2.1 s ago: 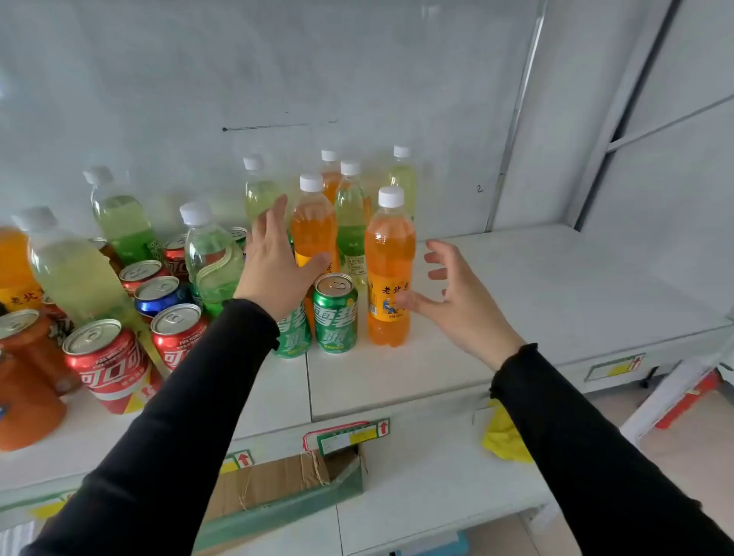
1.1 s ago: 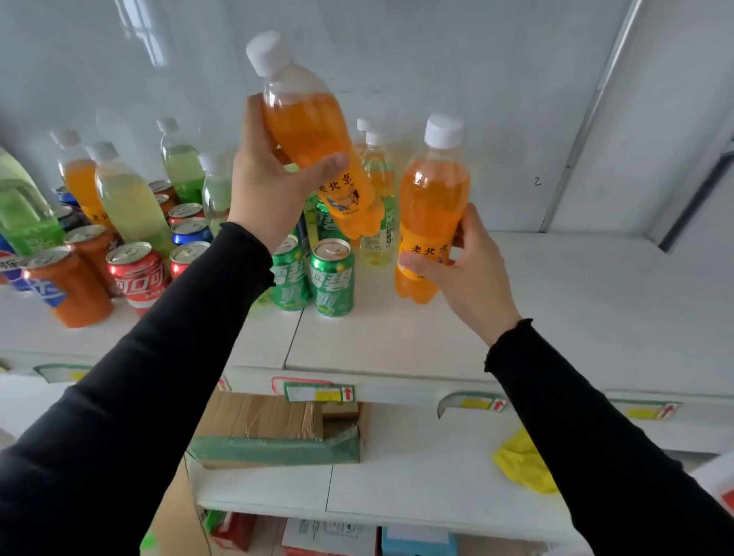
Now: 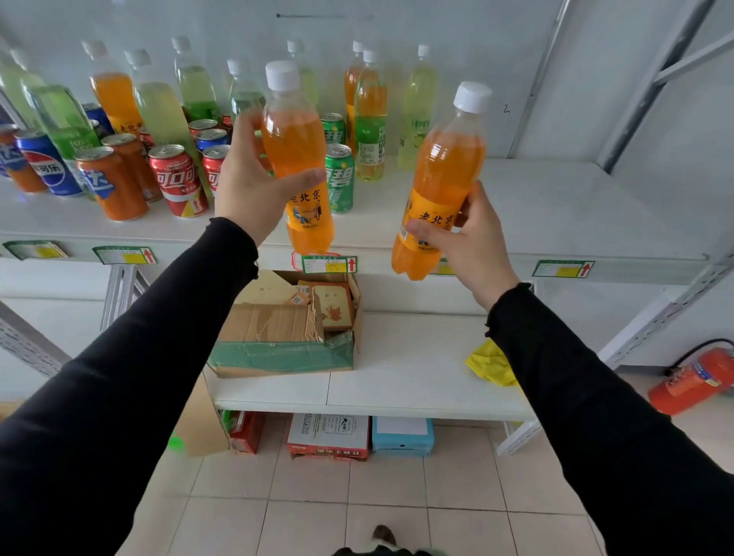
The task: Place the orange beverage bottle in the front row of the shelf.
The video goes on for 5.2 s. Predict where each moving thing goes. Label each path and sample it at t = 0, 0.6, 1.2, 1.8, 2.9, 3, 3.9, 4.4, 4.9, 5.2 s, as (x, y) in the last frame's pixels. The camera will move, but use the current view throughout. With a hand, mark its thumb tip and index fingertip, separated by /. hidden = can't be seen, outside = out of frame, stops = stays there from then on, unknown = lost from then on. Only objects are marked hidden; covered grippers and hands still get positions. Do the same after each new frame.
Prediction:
orange soda bottle: (439, 186) (362, 157) (346, 155) (345, 157) (350, 146) stops
pale lime soda bottle: (303, 80) (303, 80) (303, 80) (303, 80) (303, 80) (303, 80) (303, 80) (303, 80) (310, 84) (306, 61)
left hand: (327, 168)/(276, 127) (317, 157)/(286, 115) (313, 162)/(290, 125) (311, 160)/(294, 113) (353, 51)/(345, 46) (353, 74)/(348, 57) (312, 80)/(309, 76) (297, 93)/(280, 81) (318, 91)/(300, 89) (310, 70)/(302, 52)
right hand: (408, 220)/(439, 186) (339, 183)/(361, 156) (328, 195)/(350, 159) (325, 192)/(350, 159) (429, 78)/(429, 86) (431, 80)/(430, 86) (358, 147)/(371, 128) (363, 142)/(374, 131) (410, 119)/(434, 105) (404, 122)/(417, 108)

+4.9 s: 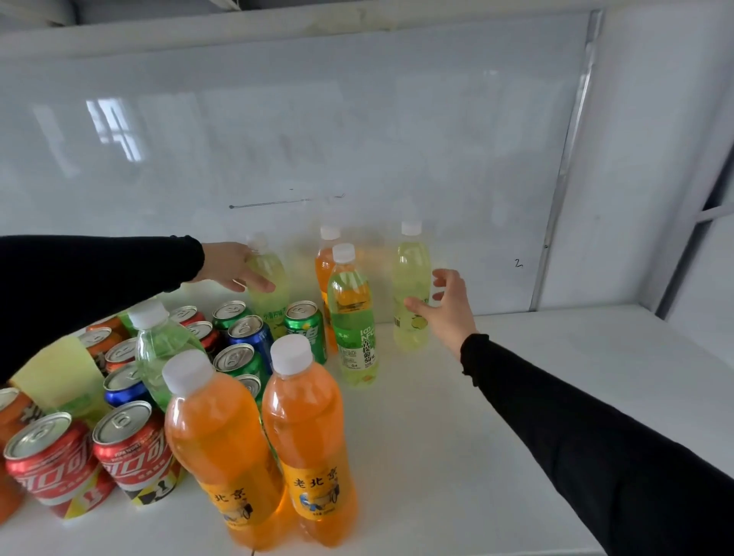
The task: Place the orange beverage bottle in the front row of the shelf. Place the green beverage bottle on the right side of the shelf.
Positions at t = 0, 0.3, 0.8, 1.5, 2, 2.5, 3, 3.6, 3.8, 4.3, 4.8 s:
pale lime soda bottle: (268, 287) (259, 266) (272, 178) outside (536, 504) (464, 451) (458, 426) (453, 420) stops
pale lime soda bottle: (412, 287) (409, 288) (450, 263) outside (657, 457) (530, 433) (524, 415) (521, 417) (519, 429) stops
left hand: (279, 294)/(264, 276) (266, 272)/(260, 243) (287, 210)/(279, 141) outside/(635, 270) (572, 490)/(492, 394) (493, 445)/(442, 364) (494, 427)/(443, 350) (493, 439)/(437, 342) (488, 470)/(413, 353) outside outside
right hand: (403, 301)/(431, 277) (397, 306)/(410, 282) (433, 295)/(455, 257) outside (655, 537)/(643, 442) (514, 484)/(529, 412) (503, 458)/(528, 400) (505, 472)/(525, 401) (559, 483)/(590, 400) outside/(416, 523) outside

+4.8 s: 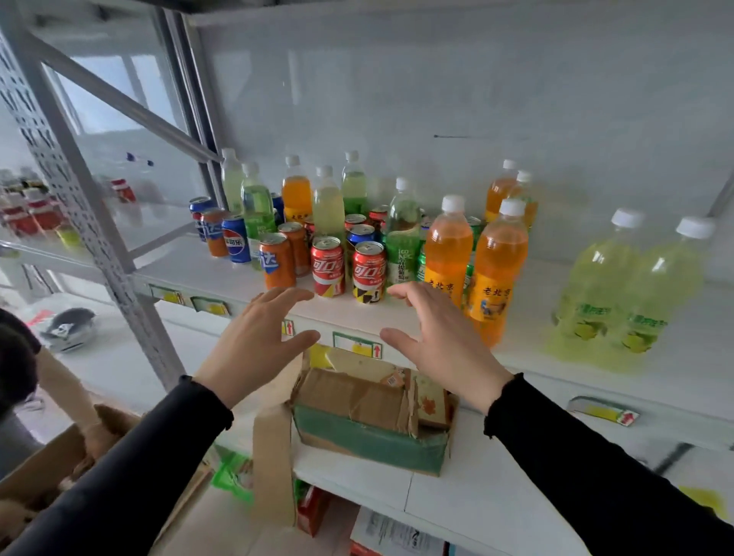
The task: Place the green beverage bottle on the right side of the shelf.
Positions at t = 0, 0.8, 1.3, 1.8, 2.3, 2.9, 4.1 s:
green-label soda bottle: (258, 212) (258, 212) (258, 212) (252, 215) (208, 173) (258, 224) outside
green-label soda bottle: (401, 233) (401, 233) (399, 229) (379, 211) (338, 204) (337, 283) outside
left hand: (320, 329)/(314, 290) (273, 250)/(279, 220) (248, 229)/(225, 186) (260, 215)/(250, 185) (226, 168)/(215, 128) (276, 210)/(298, 174) outside
right hand: (381, 327)/(388, 289) (345, 248)/(384, 214) (378, 233)/(429, 215) (364, 213)/(413, 192) (319, 196)/(385, 174) (335, 273)/(387, 254) outside

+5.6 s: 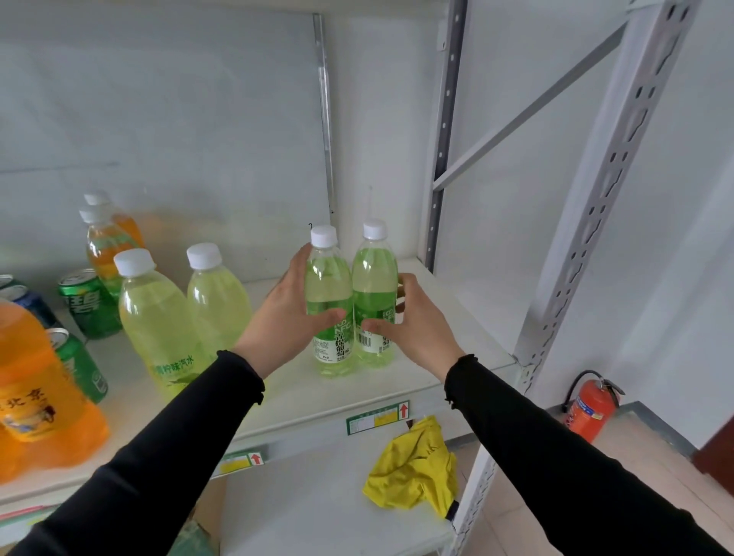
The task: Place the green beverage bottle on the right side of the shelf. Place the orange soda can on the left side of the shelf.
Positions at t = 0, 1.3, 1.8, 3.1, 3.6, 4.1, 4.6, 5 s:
green-label soda bottle: (329, 303) (307, 319) (307, 319) (307, 319) (307, 319) hidden hidden hidden
green-label soda bottle: (375, 295) (356, 311) (356, 311) (356, 311) (356, 311) hidden hidden hidden
left hand: (346, 311)/(311, 244) outside outside outside outside outside outside outside
right hand: (362, 321)/(388, 280) outside outside outside outside outside outside outside

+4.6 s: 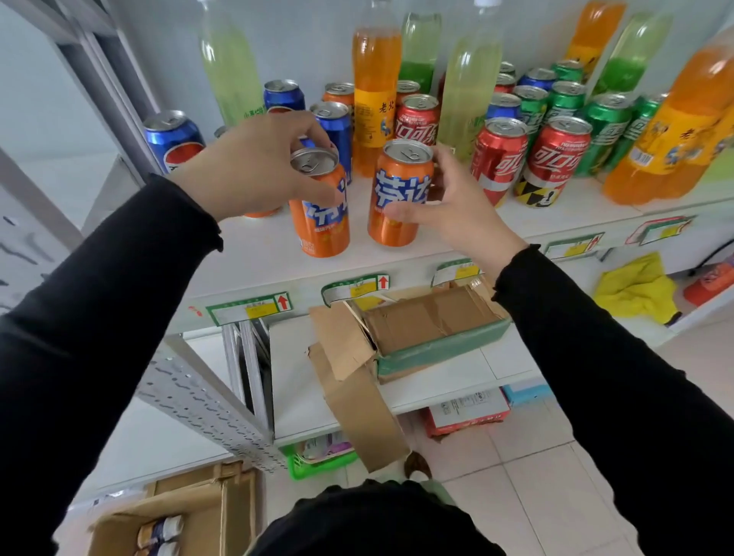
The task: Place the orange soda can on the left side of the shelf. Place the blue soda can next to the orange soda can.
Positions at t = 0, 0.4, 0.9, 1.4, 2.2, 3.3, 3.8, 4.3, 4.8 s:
orange Fanta can: (400, 194) (377, 198) (373, 208) (376, 214) stops
orange Fanta can: (319, 204) (320, 216) stops
blue Pepsi can: (307, 164) (307, 164) (307, 164) (307, 164) (302, 141) (194, 231) (189, 227) stops
blue Pepsi can: (333, 132) (333, 132) (333, 132) (333, 132) (333, 138) (251, 216) stops
blue Pepsi can: (174, 141) (174, 141) (174, 141) (174, 141) (174, 141) (174, 141) (174, 141) (174, 141) (186, 158)
blue Pepsi can: (283, 99) (283, 99) (283, 99) (283, 99) (283, 99) (283, 99) (283, 99) (283, 99) (287, 119)
left hand: (342, 192)/(332, 149) (345, 205)/(331, 162) (342, 208)/(332, 163) (293, 109)/(280, 94) (322, 146)/(304, 111) (205, 215)/(185, 190) (205, 219)/(192, 188) (177, 69)/(169, 53) (191, 118)/(165, 90)
right hand: (383, 209)/(409, 157) (363, 215)/(382, 161) (365, 224)/(372, 167) (369, 104)/(369, 104) (321, 144)/(325, 119) (244, 218)/(214, 172) (242, 222)/(215, 166) (275, 98)/(270, 91) (277, 82)/(278, 55)

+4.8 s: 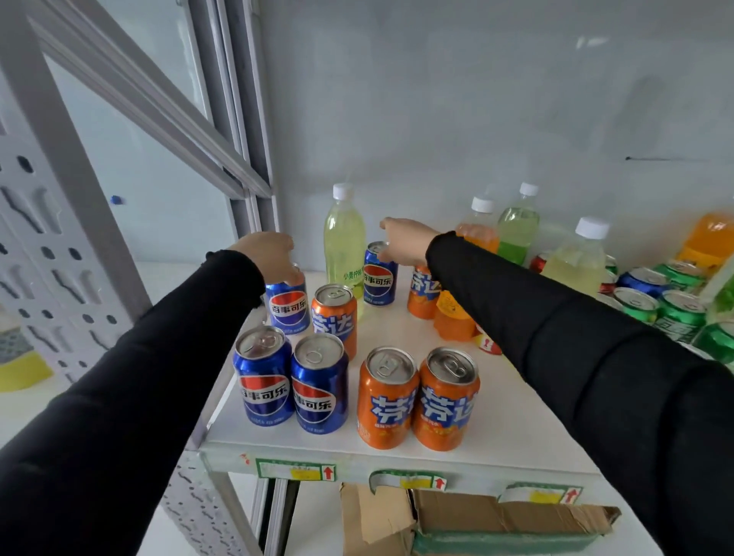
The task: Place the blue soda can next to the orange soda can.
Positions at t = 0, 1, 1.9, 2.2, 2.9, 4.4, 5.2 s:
blue Pepsi can: (287, 302) (264, 287) (275, 300) (286, 312) (281, 314) hidden hidden
blue Pepsi can: (380, 274) (371, 226) (343, 317) (333, 317) (335, 326) stops
orange Fanta can: (334, 318) (334, 318) (334, 318) (334, 318) (334, 318) (385, 312) (391, 323)
orange Fanta can: (424, 292) (424, 292) (424, 292) (424, 292) (424, 292) (428, 252) (435, 325)
left hand: (301, 274)/(290, 246) (279, 271)/(269, 261) (286, 290)/(279, 272) (297, 318)/(292, 292) (301, 323)/(298, 283) (389, 319)/(388, 282) (390, 341)/(397, 308)
right hand: (379, 251)/(385, 227) (353, 227)/(364, 189) (341, 324)/(330, 290) (327, 328)/(323, 287) (341, 281)/(337, 247) (432, 261)/(418, 219) (427, 343)/(415, 293)

